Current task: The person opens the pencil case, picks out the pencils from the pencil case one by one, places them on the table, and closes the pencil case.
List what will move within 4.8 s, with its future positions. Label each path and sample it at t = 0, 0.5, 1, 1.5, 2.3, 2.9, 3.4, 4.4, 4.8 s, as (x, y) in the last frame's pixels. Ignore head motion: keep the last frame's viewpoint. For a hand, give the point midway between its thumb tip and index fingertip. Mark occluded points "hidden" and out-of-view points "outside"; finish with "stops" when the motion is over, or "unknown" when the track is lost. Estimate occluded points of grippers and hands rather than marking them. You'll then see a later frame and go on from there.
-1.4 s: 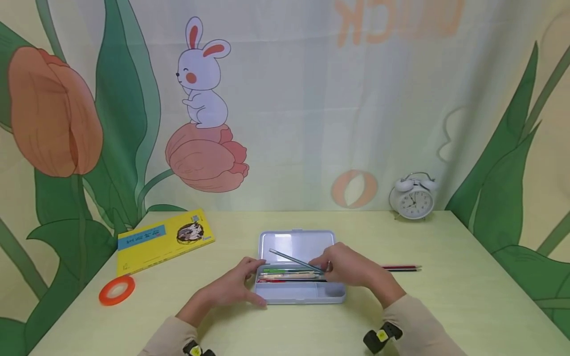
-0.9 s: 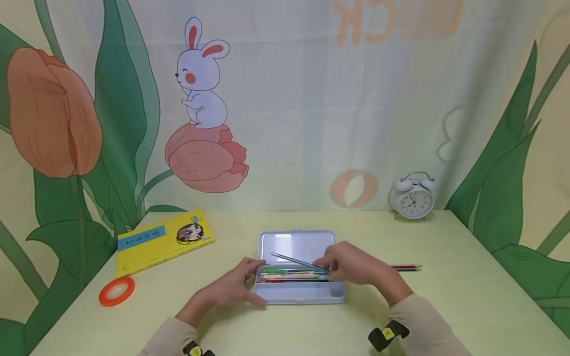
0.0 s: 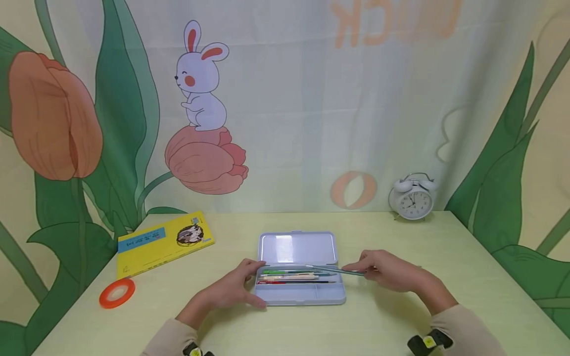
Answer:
teal pencil with eraser: (343, 271) (366, 270) (385, 279) (384, 284) (387, 279) (388, 276) stops
right hand: (348, 264) (373, 265) (389, 273) (385, 277) (388, 273) (389, 269) (388, 268) (347, 261) (327, 262)

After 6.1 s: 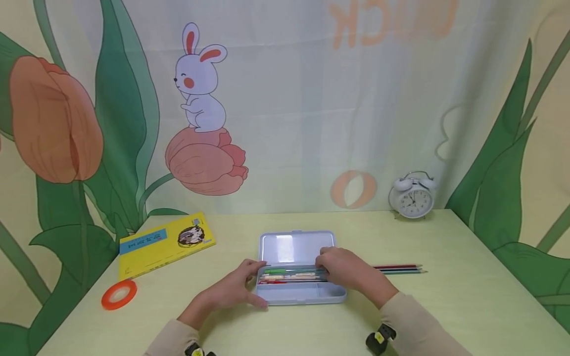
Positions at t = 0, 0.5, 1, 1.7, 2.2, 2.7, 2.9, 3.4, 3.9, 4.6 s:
teal pencil with eraser: (299, 273) (300, 271) (299, 267) (300, 266) (309, 264) (349, 264) (361, 268) (389, 284) (395, 289) (396, 287)
right hand: (318, 266) (312, 266) (307, 262) (309, 259) (329, 255) (356, 258) (366, 261) (392, 275) (399, 281) (395, 280)

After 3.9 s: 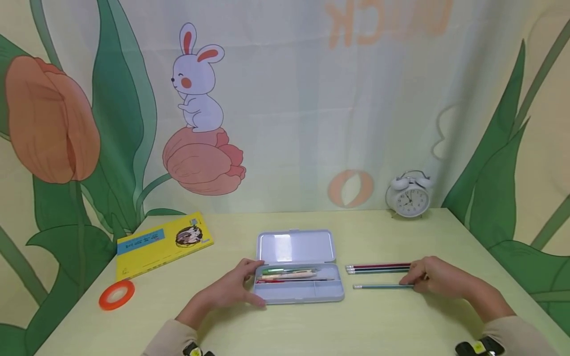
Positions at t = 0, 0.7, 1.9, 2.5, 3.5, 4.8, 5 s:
teal pencil with eraser: (392, 287) (392, 285) (388, 275) stops
right hand: (396, 279) (392, 279) (388, 269) (387, 267) (347, 265) (314, 271) (314, 270)

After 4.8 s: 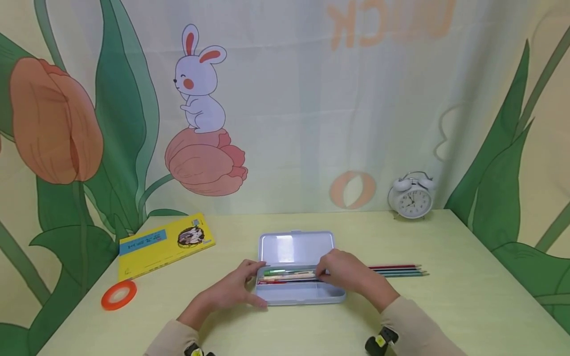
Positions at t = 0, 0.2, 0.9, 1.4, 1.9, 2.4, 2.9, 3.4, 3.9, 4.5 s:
black pencil with eraser: (297, 281) (296, 280) (299, 277) (299, 277) (299, 276) (301, 273) (311, 265) (322, 265) (348, 274) (380, 283)
right hand: (316, 272) (316, 272) (316, 268) (314, 269) (313, 269) (315, 269) (315, 262) (325, 261) (347, 265) (376, 276)

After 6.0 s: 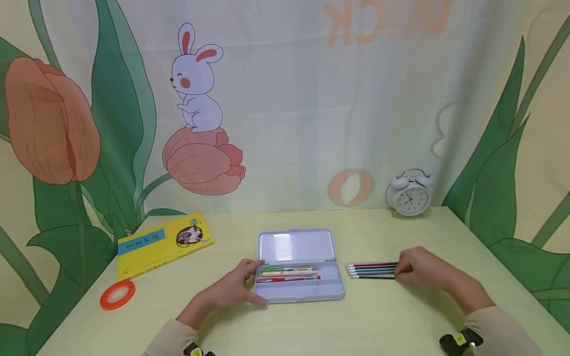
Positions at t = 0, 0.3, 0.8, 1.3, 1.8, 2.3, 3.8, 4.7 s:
right hand: (386, 273) (385, 271) (384, 270) (373, 264) (337, 268) (326, 275) (327, 253) (325, 273)

